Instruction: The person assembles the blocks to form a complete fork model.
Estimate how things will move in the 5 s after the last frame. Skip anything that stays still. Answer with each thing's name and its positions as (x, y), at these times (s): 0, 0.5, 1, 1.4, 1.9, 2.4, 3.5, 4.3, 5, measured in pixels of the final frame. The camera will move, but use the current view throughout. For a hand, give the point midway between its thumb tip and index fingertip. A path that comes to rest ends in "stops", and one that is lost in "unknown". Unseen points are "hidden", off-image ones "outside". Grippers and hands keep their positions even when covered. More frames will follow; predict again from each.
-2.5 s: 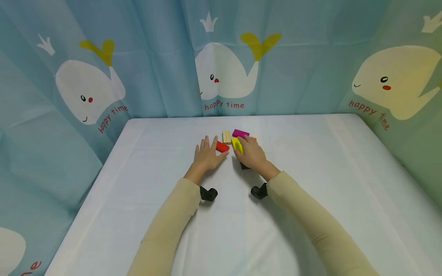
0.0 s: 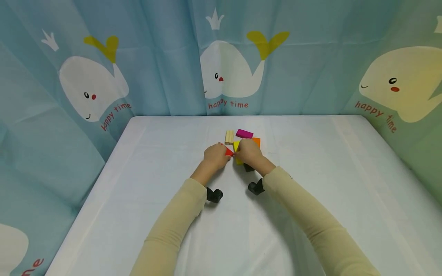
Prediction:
red rectangular block: (227, 152) (226, 152) (226, 154) (227, 156) (227, 158) (227, 160) (226, 164) (226, 169) (224, 174)
long yellow block: (239, 153) (238, 154) (238, 155) (238, 156) (237, 157) (236, 159) (236, 161) (235, 165) (234, 167)
left hand: (236, 155) (235, 153) (235, 154) (235, 156) (236, 158) (236, 160) (235, 165) (235, 173) (234, 177)
right hand: (245, 155) (245, 156) (244, 157) (244, 158) (244, 158) (243, 160) (242, 163) (242, 168) (241, 171)

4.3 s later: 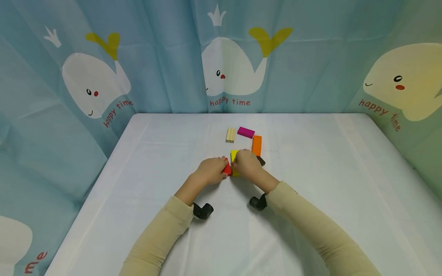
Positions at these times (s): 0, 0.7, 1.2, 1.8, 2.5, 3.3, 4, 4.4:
red rectangular block: (227, 167) (225, 172) (224, 176) (223, 180) (222, 182) (222, 189) (223, 193) (226, 194)
long yellow block: (236, 163) (235, 165) (234, 167) (234, 168) stops
left hand: (236, 171) (235, 175) (234, 177) (233, 181) (231, 185) (233, 193) (234, 197) (236, 199)

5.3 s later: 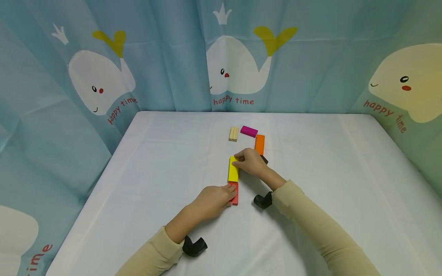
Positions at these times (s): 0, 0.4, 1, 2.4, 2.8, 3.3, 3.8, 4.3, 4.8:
left hand: (243, 198) (243, 198) (243, 198) (242, 197) (242, 197) (242, 197) (243, 197) (244, 187) (246, 181)
right hand: (242, 160) (242, 161) (241, 161) (242, 160) (242, 161) (241, 161) (241, 161) (245, 152) (255, 144)

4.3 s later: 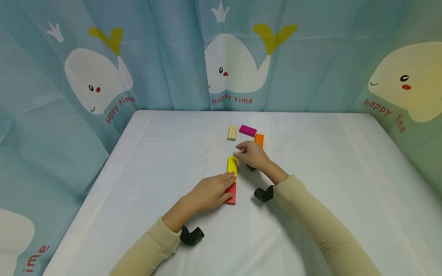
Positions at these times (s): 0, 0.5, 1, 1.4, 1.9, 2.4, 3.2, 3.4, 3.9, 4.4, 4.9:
long orange block: (259, 143) (259, 144) (258, 144) (258, 145) (257, 145) (256, 146) (253, 147) (252, 146) (251, 146) (249, 146) (247, 147)
left hand: (242, 187) (245, 181) stops
right hand: (243, 152) (254, 143) (266, 145) (265, 147) (264, 150) (263, 149) (261, 151) stops

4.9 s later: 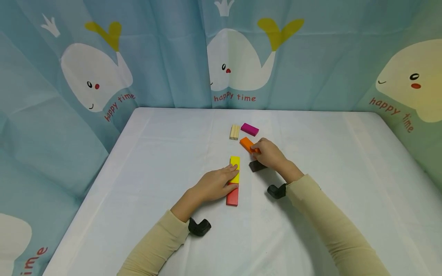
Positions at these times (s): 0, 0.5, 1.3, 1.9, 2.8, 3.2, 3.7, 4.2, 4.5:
long orange block: (250, 146) (248, 147) (245, 148) (245, 148) (240, 149) (238, 150) stops
right hand: (261, 152) (259, 152) (256, 153) (257, 153) (255, 153) (253, 153) stops

